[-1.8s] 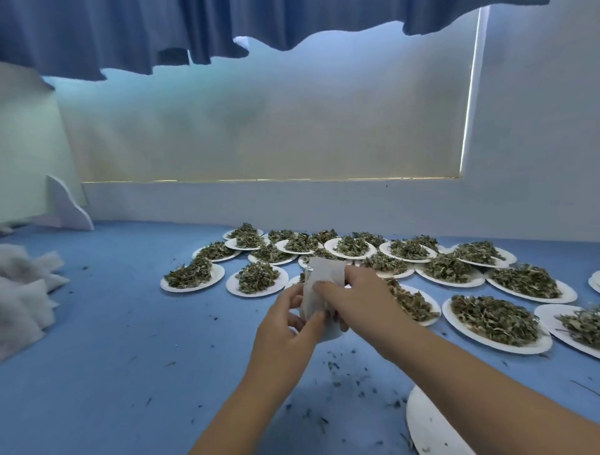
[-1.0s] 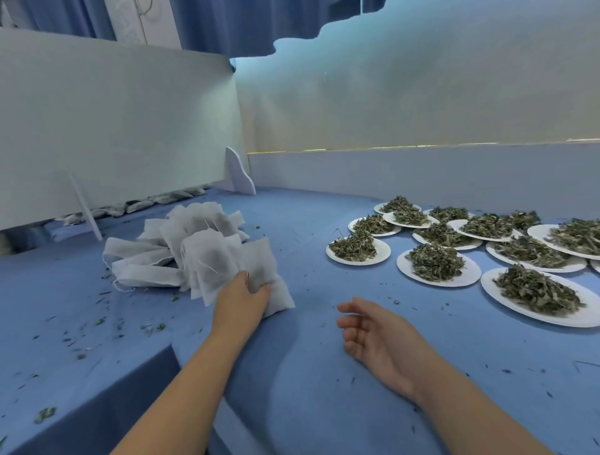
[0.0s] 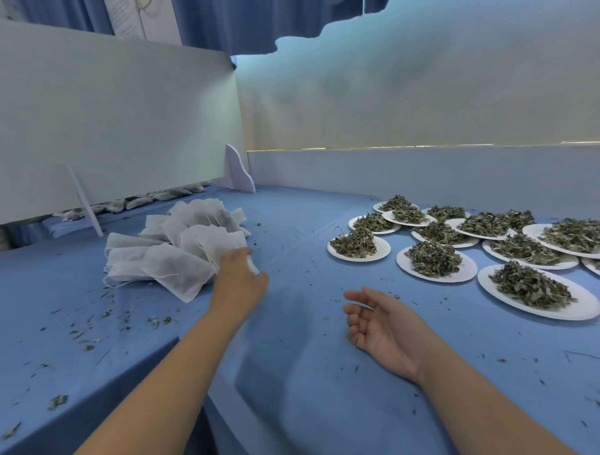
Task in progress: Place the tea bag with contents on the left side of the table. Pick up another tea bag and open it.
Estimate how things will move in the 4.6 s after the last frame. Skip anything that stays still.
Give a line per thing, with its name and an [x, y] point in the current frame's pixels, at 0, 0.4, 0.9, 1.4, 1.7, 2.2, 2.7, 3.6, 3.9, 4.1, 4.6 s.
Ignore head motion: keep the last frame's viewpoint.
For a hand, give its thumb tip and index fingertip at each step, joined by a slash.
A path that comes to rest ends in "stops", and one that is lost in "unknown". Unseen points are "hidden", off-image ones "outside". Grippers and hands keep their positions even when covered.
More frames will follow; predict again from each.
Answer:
filled white tea bag: [228, 250] [250, 269] hidden hidden hidden hidden hidden hidden hidden hidden hidden
left hand: [259, 273]/[251, 252] [424, 305]/[436, 304] outside outside outside outside outside outside outside outside outside
right hand: [357, 291]/[341, 299] [423, 318]/[409, 324] outside outside outside unknown

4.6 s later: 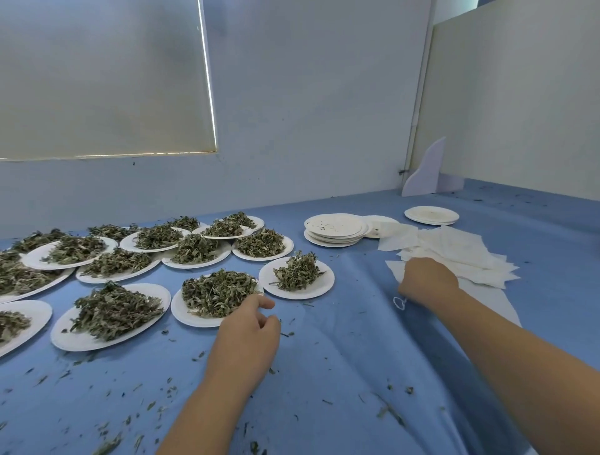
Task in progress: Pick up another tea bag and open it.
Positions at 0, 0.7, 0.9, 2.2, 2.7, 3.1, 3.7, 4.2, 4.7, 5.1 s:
white drawstring tea bag: [398, 273] [326, 330] [304, 338] [182, 423] [190, 398] [102, 345] [1, 358] [35, 384] [27, 412] [36, 409]
paper plate with tea leaves: [296, 278] [296, 278] [296, 278] [296, 278] [304, 275] [276, 288] outside stops
left hand: [267, 313]/[276, 304] [362, 328]/[333, 275] [321, 311]/[323, 296] [155, 443]/[205, 381] [173, 378]/[140, 415] [58, 317]/[67, 355] outside [31, 348]/[51, 354] [81, 357]/[100, 332] [87, 355]/[98, 368]
right hand: [406, 286]/[410, 286] [316, 289]/[313, 297] [291, 288]/[290, 301] [326, 288]/[335, 286] [339, 283]/[337, 282] [315, 291]/[316, 294] [230, 396]/[232, 389] [131, 332]/[135, 291] [124, 336]/[116, 334] [119, 328]/[141, 318]

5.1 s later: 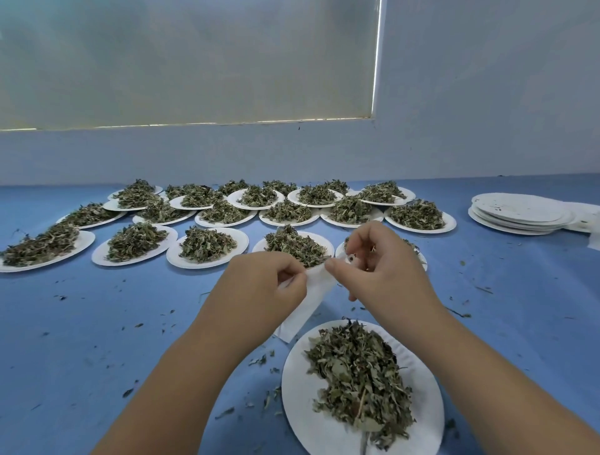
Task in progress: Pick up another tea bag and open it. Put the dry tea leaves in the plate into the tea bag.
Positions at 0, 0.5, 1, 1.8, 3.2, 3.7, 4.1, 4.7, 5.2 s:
white drawstring tea bag: [307, 298] [313, 313] [311, 293] [304, 281] [317, 277] [309, 292] [313, 296] [321, 289] [327, 302]
pinch of dry tea leaves: hidden hidden hidden hidden hidden [372, 344] [371, 348] [376, 312] [354, 304]
left hand: [300, 274]/[309, 287] [328, 285]/[327, 292] [297, 269]/[301, 283] [274, 272]/[287, 263] [291, 251]/[302, 252] [278, 276]/[291, 283] [282, 281]/[300, 277] [297, 275]/[306, 288] [319, 286]/[326, 292]
right hand: [326, 258]/[348, 254] [325, 274]/[328, 255] [329, 284]/[325, 251] [315, 299]/[310, 256] [331, 280]/[322, 268] [372, 372]/[351, 322] [356, 369]/[338, 329] [373, 324]/[357, 312] [352, 316]/[339, 309]

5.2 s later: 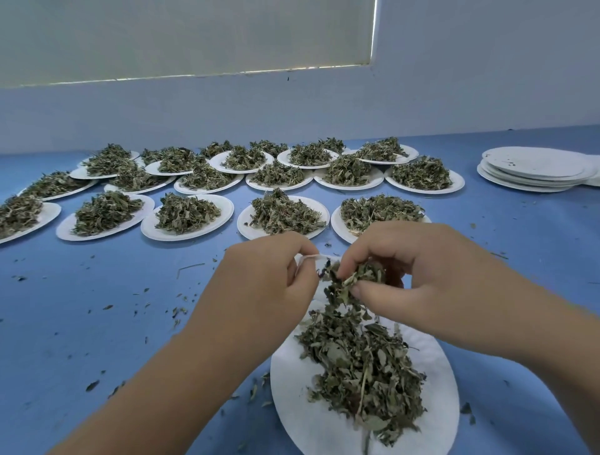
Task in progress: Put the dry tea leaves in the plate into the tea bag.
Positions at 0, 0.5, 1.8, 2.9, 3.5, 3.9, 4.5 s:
white drawstring tea bag: [321, 277] [321, 284] [310, 272] [294, 251] [298, 248] [298, 253] [306, 257]
pinch of dry tea leaves: [353, 280] [343, 273] [318, 264] [292, 249] [287, 252] [287, 258] [293, 264]
pinch of dry tea leaves: hidden hidden hidden hidden [337, 334] [340, 335] [347, 299]
left hand: [311, 258]/[320, 265] [318, 262]/[331, 274] [300, 239]/[311, 251] [272, 219]/[289, 230] [276, 222]/[287, 236] [274, 228]/[284, 244] [281, 236]/[291, 250]
right hand: [352, 294]/[335, 286] [327, 286]/[330, 269] [327, 271]/[330, 264] [350, 247]/[348, 246] [316, 349]/[293, 315] [313, 342]/[298, 331] [335, 302]/[324, 291]

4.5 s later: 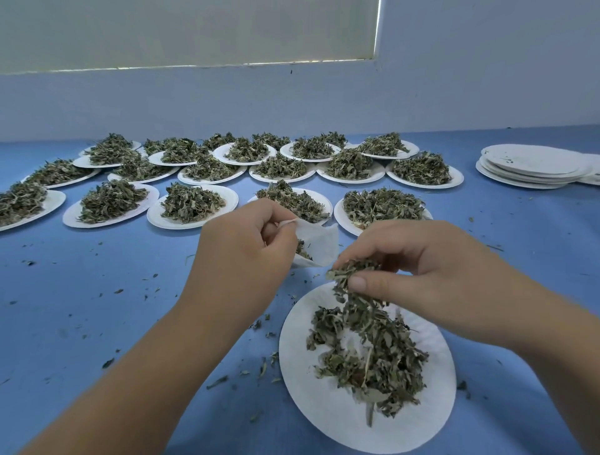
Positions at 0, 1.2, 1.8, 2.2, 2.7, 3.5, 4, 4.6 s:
white drawstring tea bag: [314, 244] [335, 271] [329, 272] [327, 258] [327, 250] [333, 261] [332, 258] [340, 268]
pinch of dry tea leaves: [354, 281] [344, 260] [344, 274] [335, 259] [341, 251] [342, 259] [335, 255] [325, 253]
left hand: [291, 224]/[300, 236] [332, 248]/[343, 259] [331, 243]/[342, 260] [315, 231]/[323, 245] [311, 226]/[320, 241] [325, 239]/[338, 251] [317, 233]/[332, 244] [338, 248]/[351, 253]
right hand: [343, 284]/[333, 274] [337, 269]/[352, 267] [344, 258]/[326, 256] [332, 279]/[363, 231] [343, 273]/[351, 250] [354, 269]/[342, 258] [360, 263]/[329, 260] [357, 313]/[320, 309]

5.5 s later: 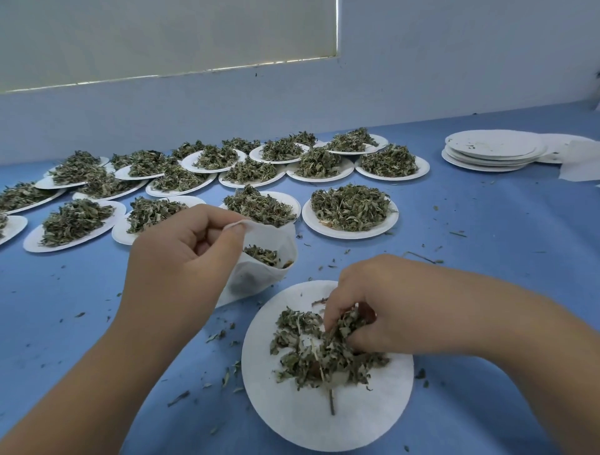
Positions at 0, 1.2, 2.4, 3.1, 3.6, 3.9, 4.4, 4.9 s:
white drawstring tea bag: [258, 263] [293, 273] [272, 263] [279, 267] [256, 259] [246, 253] [255, 253] [263, 254]
pinch of dry tea leaves: [351, 326] [310, 269] [284, 257] [285, 263] [264, 248] [253, 238] [260, 242] [263, 248]
pinch of dry tea leaves: hidden hidden hidden hidden [289, 328] [289, 328] [296, 322] [300, 302]
left hand: [241, 226]/[254, 230] [283, 256]/[297, 264] [259, 229]/[267, 241] [275, 239]/[287, 248] [243, 219]/[254, 229] [229, 210]/[240, 219] [238, 213]/[250, 219] [242, 224]/[257, 227]
right hand: [335, 340]/[307, 327] [291, 283]/[300, 258] [283, 291]/[295, 238] [293, 270]/[273, 269] [303, 253]/[303, 253] [281, 313]/[292, 279] [274, 327]/[270, 312] [293, 300]/[286, 297]

